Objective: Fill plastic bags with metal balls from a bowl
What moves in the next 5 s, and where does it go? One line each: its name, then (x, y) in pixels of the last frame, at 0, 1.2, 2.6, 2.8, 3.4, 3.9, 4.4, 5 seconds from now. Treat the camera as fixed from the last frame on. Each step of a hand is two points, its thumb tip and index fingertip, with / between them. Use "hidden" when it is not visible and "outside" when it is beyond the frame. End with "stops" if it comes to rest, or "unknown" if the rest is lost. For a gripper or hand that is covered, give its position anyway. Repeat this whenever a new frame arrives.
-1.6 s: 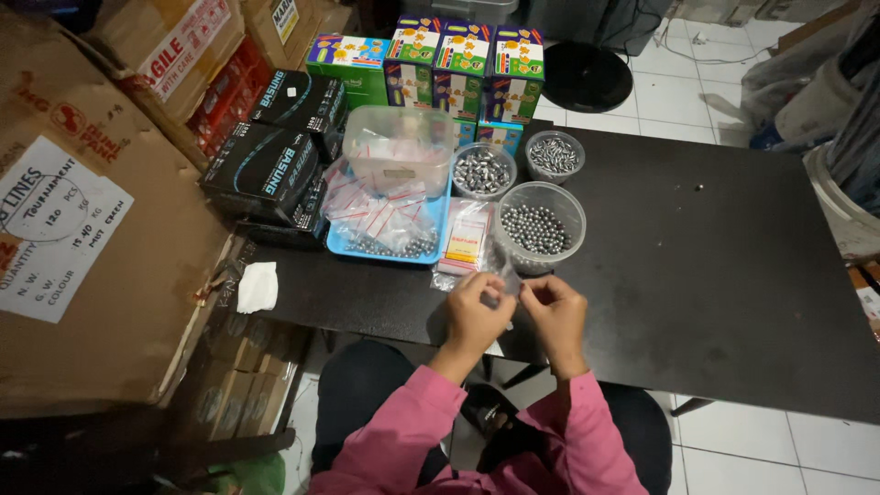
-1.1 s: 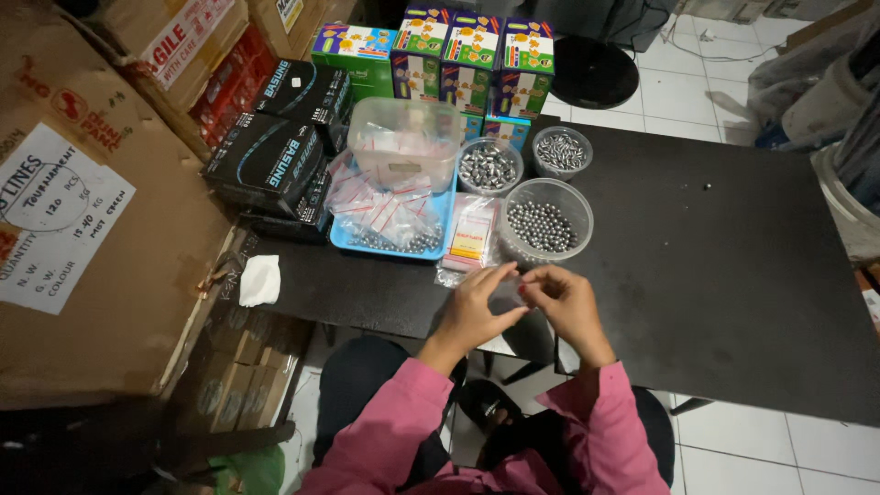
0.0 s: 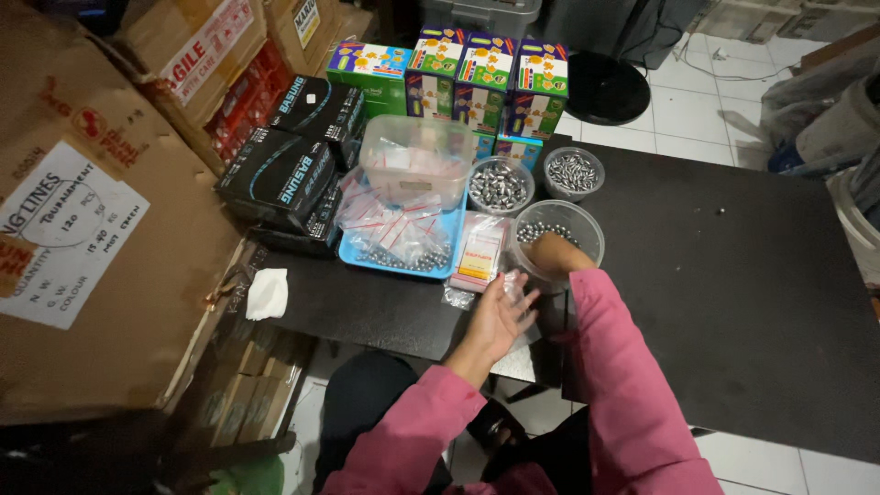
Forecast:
handful of metal balls: hidden (560, 247) (541, 258) (541, 258) (515, 325) (513, 325) (507, 321) (506, 321)
left hand: (501, 274)/(517, 273) (497, 258)/(526, 269) (507, 258)/(532, 268) (507, 258)/(532, 269) (504, 258)/(535, 263) (503, 257)/(536, 265) (496, 253)/(538, 259) (497, 255)/(535, 266)
right hand: (535, 257)/(543, 261) (550, 237)/(543, 235) (526, 262)/(525, 270) (525, 262)/(526, 268) (532, 262)/(523, 264) (534, 252)/(520, 259) (553, 235)/(540, 239) (568, 244)/(555, 232)

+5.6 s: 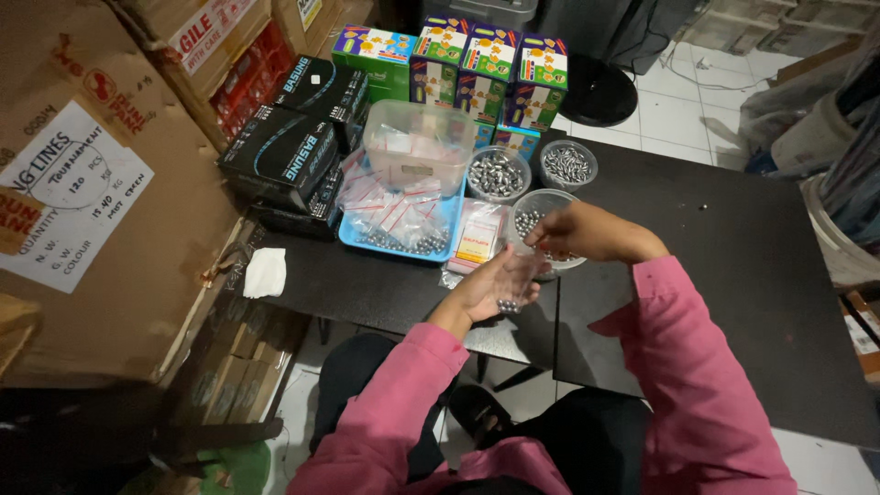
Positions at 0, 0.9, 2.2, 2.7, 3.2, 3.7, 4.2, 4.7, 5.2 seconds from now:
small clear zip bag: (516, 281) (511, 273) (535, 256) (560, 262) (554, 273) (594, 278) (608, 280) (583, 293) (577, 299)
handful of metal balls: (507, 304) (503, 296) (520, 272) (549, 276) (545, 288) (587, 300) (599, 302) (580, 309) (577, 314)
left hand: (511, 240)/(539, 258) (496, 235)/(540, 242) (524, 273)/(520, 262) (555, 291)/(552, 268) (563, 300)/(557, 284) (599, 306)/(602, 296) (595, 299)/(605, 293) (590, 273)/(585, 272) (584, 279)/(584, 278)
right hand: (545, 245)/(529, 244) (544, 214)/(540, 211) (551, 238)/(552, 237) (582, 242)/(583, 241) (583, 253)/(584, 251) (615, 250)/(615, 248) (640, 255)/(640, 256) (597, 280)/(598, 275) (580, 286)/(586, 285)

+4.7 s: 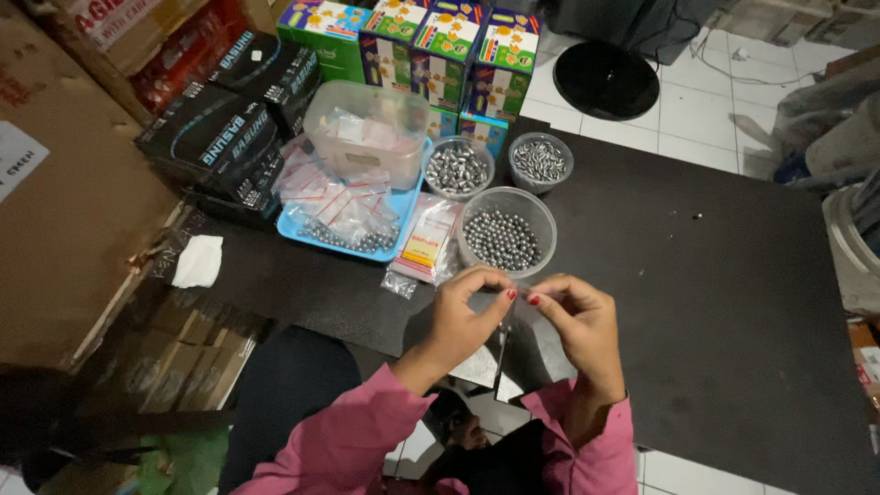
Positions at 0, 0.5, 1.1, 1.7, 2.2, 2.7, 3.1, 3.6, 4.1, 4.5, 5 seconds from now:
small clear zip bag: (514, 311) (502, 318) (503, 323) (469, 337) (409, 354) (315, 210) (325, 202) stops
small clear zip bag: hidden hidden hidden hidden hidden hidden hidden hidden (412, 275) (441, 298) (444, 314)
handful of metal balls: (505, 330) (498, 336) (490, 344) (457, 351) (396, 359) hidden hidden hidden hidden hidden hidden
left hand: (516, 290)/(512, 288) (505, 298)/(504, 297) (501, 299)/(498, 303) (469, 316)/(462, 322) (399, 336)/(389, 340) (301, 209)/(303, 213) (310, 191)/(305, 172) (383, 273)/(391, 266) (401, 275)/(409, 273) (423, 287)/(429, 276) (452, 323)/(452, 312)
right hand: (530, 298)/(532, 292) (505, 304)/(513, 303) (510, 307)/(514, 304) (480, 328)/(491, 328) (422, 348)/(424, 352) (421, 306)/(419, 311) (430, 303)/(430, 304) (420, 253)/(425, 212) (421, 287)/(418, 278) (458, 309)/(461, 305) (450, 316)/(455, 312)

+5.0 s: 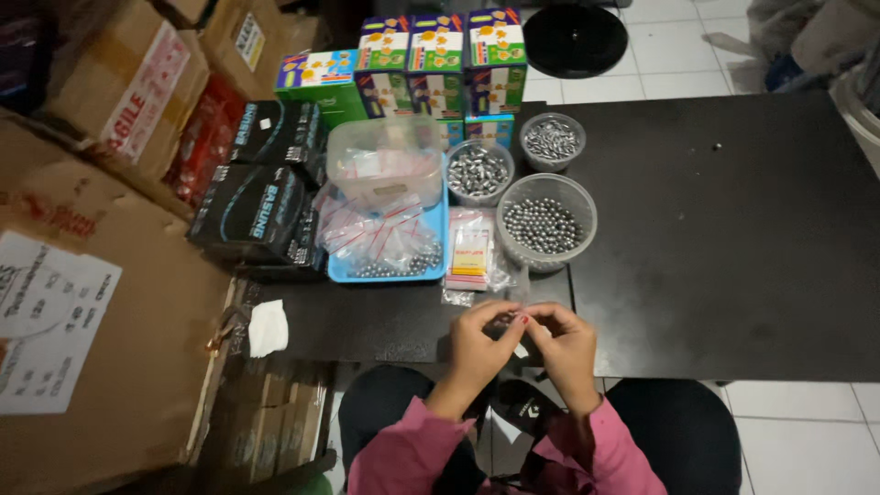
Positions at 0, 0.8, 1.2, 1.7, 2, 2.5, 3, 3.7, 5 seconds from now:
small clear zip bag: (513, 313) (501, 334) (504, 341) (503, 342) (483, 302) (503, 291) (497, 288) (481, 254) (488, 266)
handful of metal balls: hidden hidden hidden hidden hidden hidden hidden (553, 222) (502, 219)
left hand: (525, 320)/(521, 310) (495, 341)/(487, 339) (518, 354)/(513, 310) (517, 354)/(515, 315) (491, 315)/(490, 283) (487, 276)/(513, 258) (482, 279)/(511, 262) (450, 224)/(507, 218) (473, 246)/(506, 242)
right hand: (519, 314)/(522, 309) (518, 333)/(522, 335) (527, 337)/(513, 331) (511, 345)/(510, 330) (535, 266)/(526, 265) (509, 223)/(508, 224) (513, 229)/(523, 250) (535, 190)/(533, 202) (476, 232)/(475, 242)

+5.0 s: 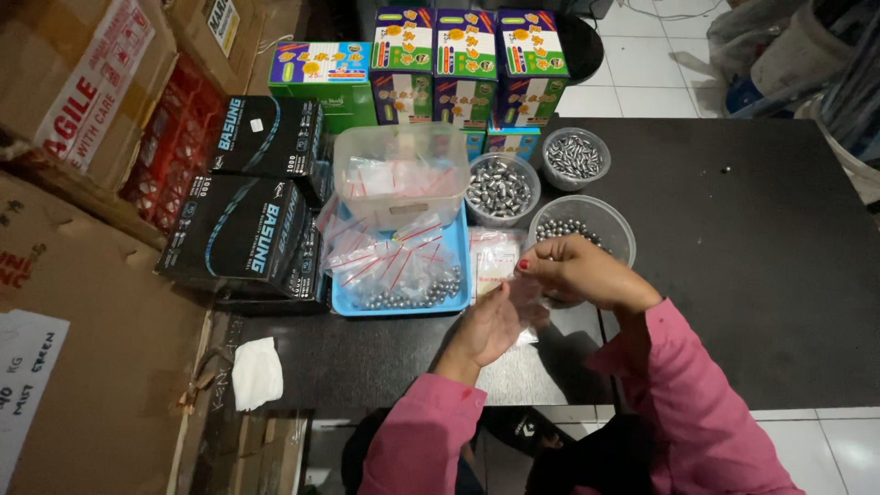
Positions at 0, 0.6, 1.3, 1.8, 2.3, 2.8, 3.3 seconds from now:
handful of metal balls: (550, 256) (537, 255) (495, 334) stops
left hand: (504, 281)/(540, 276) (492, 277)/(530, 273) (479, 272)/(522, 270) stops
right hand: (519, 269)/(516, 281) (512, 261)/(511, 260) (505, 257)/(504, 252) (522, 244)/(507, 248) (500, 274)/(496, 270) (512, 245)/(506, 248) (515, 248)/(499, 253)

